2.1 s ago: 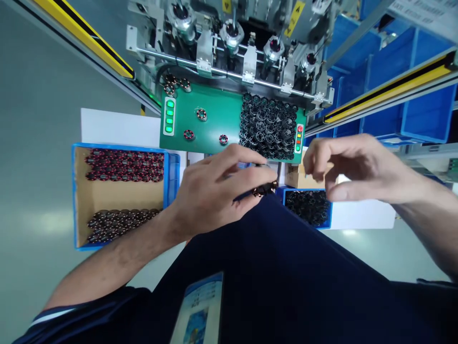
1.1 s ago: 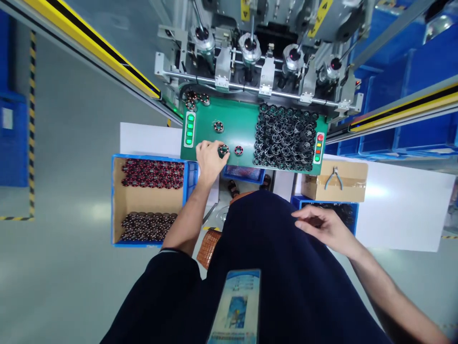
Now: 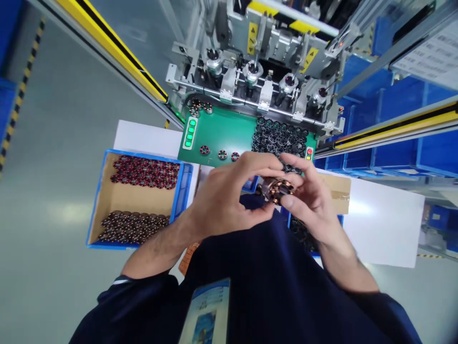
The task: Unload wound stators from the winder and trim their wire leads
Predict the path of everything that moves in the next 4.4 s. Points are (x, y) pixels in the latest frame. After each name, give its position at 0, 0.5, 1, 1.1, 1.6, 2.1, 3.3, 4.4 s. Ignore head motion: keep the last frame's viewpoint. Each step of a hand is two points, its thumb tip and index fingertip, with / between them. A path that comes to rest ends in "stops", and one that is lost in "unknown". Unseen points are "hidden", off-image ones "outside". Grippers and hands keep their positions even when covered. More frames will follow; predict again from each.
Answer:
copper-wound stator: (276, 190) (298, 210) (309, 212) (308, 212) (319, 204) (308, 216) (289, 221) (278, 232)
left hand: (267, 193)/(283, 171) (283, 207)/(281, 197) (285, 211)/(293, 213) (285, 209)/(294, 211) (264, 203)/(263, 195) (277, 203)/(271, 196) (274, 206)/(265, 210) (291, 221)/(286, 205)
right hand: (282, 197)/(279, 159) (297, 212)/(292, 176) (307, 209)/(293, 184) (308, 207)/(293, 184) (315, 212)/(319, 175) (308, 227)/(302, 182) (284, 237)/(286, 194) (297, 235)/(304, 214)

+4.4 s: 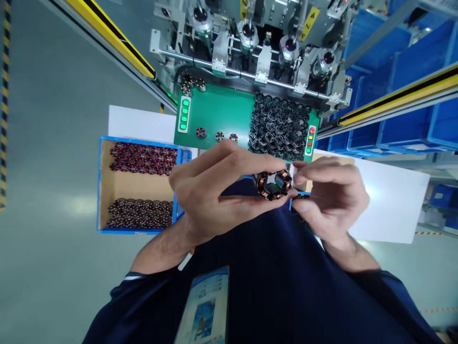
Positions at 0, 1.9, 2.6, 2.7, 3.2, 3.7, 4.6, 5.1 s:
copper-wound stator: (273, 183) (273, 197) (271, 185) (272, 182) (274, 186) (277, 188) (295, 184) (300, 177)
blue-handled wire cutters: hidden (320, 173) (320, 173) (320, 173) (320, 173) (320, 173) (333, 167) (327, 172)
left hand: (290, 185)/(284, 166) (282, 207)/(296, 191) (272, 190)/(286, 181) (271, 184)/(287, 186) (276, 193)/(286, 183) (281, 193)/(291, 182) (298, 187)/(300, 187) (305, 179)/(307, 180)
right hand: (296, 199)/(304, 176) (306, 220)/(310, 190) (297, 213)/(309, 199) (306, 204)/(305, 195) (296, 207)/(322, 199) (295, 209)/(324, 209) (322, 171)/(330, 173) (318, 178)/(321, 173)

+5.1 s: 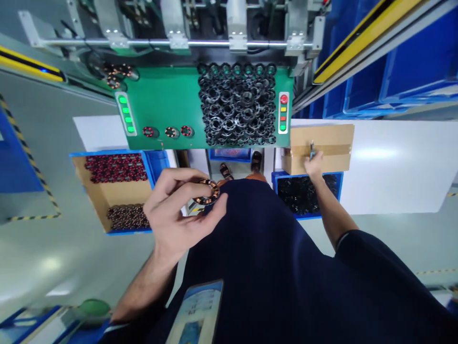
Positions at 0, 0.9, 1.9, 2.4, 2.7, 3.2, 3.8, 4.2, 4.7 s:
copper-wound stator: (205, 193) (79, 243) (116, 211) (73, 231) (95, 228) (83, 226) (77, 217) (75, 235) (65, 223)
blue-handled wire cutters: (313, 151) (90, 253) (198, 183) (161, 217) (125, 239) (170, 206) (201, 179) (206, 180) (197, 185)
left hand: (222, 190)/(212, 197) (85, 244)/(71, 253) (172, 189)/(167, 194) (96, 220)/(134, 214) (84, 232)/(123, 224) (126, 204)/(150, 204) (142, 194)/(138, 196) (118, 215)/(117, 217) (105, 206)/(103, 208)
right hand: (303, 159)/(307, 152) (140, 248)/(93, 233) (202, 186)/(196, 181) (182, 211)/(152, 198) (160, 223)/(111, 212) (174, 209)/(167, 186) (201, 189)/(204, 175) (206, 189)/(214, 178) (197, 193)/(207, 180)

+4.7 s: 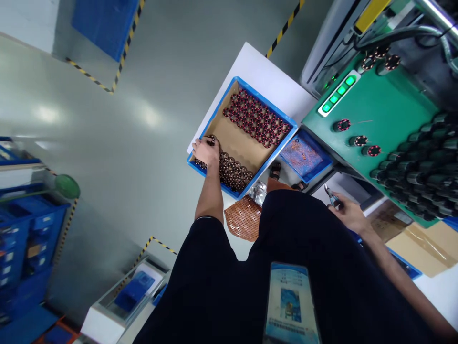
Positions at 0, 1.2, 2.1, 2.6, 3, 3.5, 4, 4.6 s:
copper-wound stator: (359, 140) (385, 167) outside (372, 230) (398, 227) outside outside (279, 165)
blue-handled wire cutters: (333, 199) (398, 239) outside (385, 241) (399, 241) outside outside (352, 208)
left hand: (216, 141)/(213, 141) (413, 175)/(405, 178) outside (394, 238)/(382, 241) (425, 239)/(393, 227) outside outside (288, 162)/(283, 166)
right hand: (329, 206)/(328, 196) (393, 248)/(388, 226) outside (384, 254)/(367, 231) (394, 248)/(399, 224) (444, 280)/outside (452, 283)/outside (345, 214)/(341, 198)

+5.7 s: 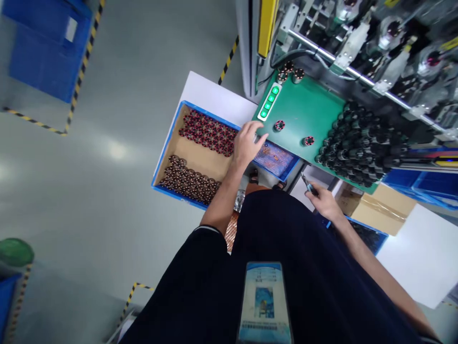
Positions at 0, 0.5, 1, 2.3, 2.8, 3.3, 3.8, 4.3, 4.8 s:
red-wound stator: (279, 125) (293, 137) (396, 221) (298, 183) (400, 210) (407, 216) (395, 211) (294, 176) (220, 164)
blue-handled wire cutters: (309, 185) (332, 205) (391, 233) (310, 189) (369, 216) (376, 219) (377, 218) (309, 190) (307, 189)
left hand: (263, 135)/(263, 128) (292, 141)/(292, 141) (412, 227)/(388, 226) (303, 186)/(291, 185) (414, 212)/(373, 197) (424, 220)/(375, 204) (409, 216)/(370, 200) (300, 170)/(288, 175) (224, 165)/(222, 166)
right hand: (305, 193)/(302, 185) (329, 214)/(322, 198) (374, 241)/(381, 212) (309, 197)/(304, 182) (353, 214)/(370, 190) (358, 215)/(369, 193) (356, 218)/(376, 197) (305, 196)/(301, 180) (304, 198)/(300, 185)

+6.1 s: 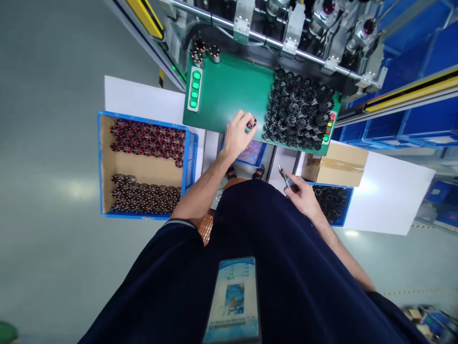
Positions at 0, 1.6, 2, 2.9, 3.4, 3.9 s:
red-wound stator: (251, 123) (237, 169) (239, 161) (264, 181) (237, 168) (177, 169)
blue-handled wire cutters: (286, 180) (259, 172) (275, 176) (289, 188) (252, 172) (246, 165)
left hand: (255, 127)/(254, 127) (247, 169)/(238, 174) (247, 164)/(244, 165) (286, 179)/(276, 176) (242, 154)/(237, 166) (186, 160)/(184, 167)
right hand: (286, 189)/(280, 171) (262, 183)/(249, 176) (270, 181)/(262, 157) (280, 188)/(285, 163) (248, 181)/(243, 166) (244, 174)/(241, 164)

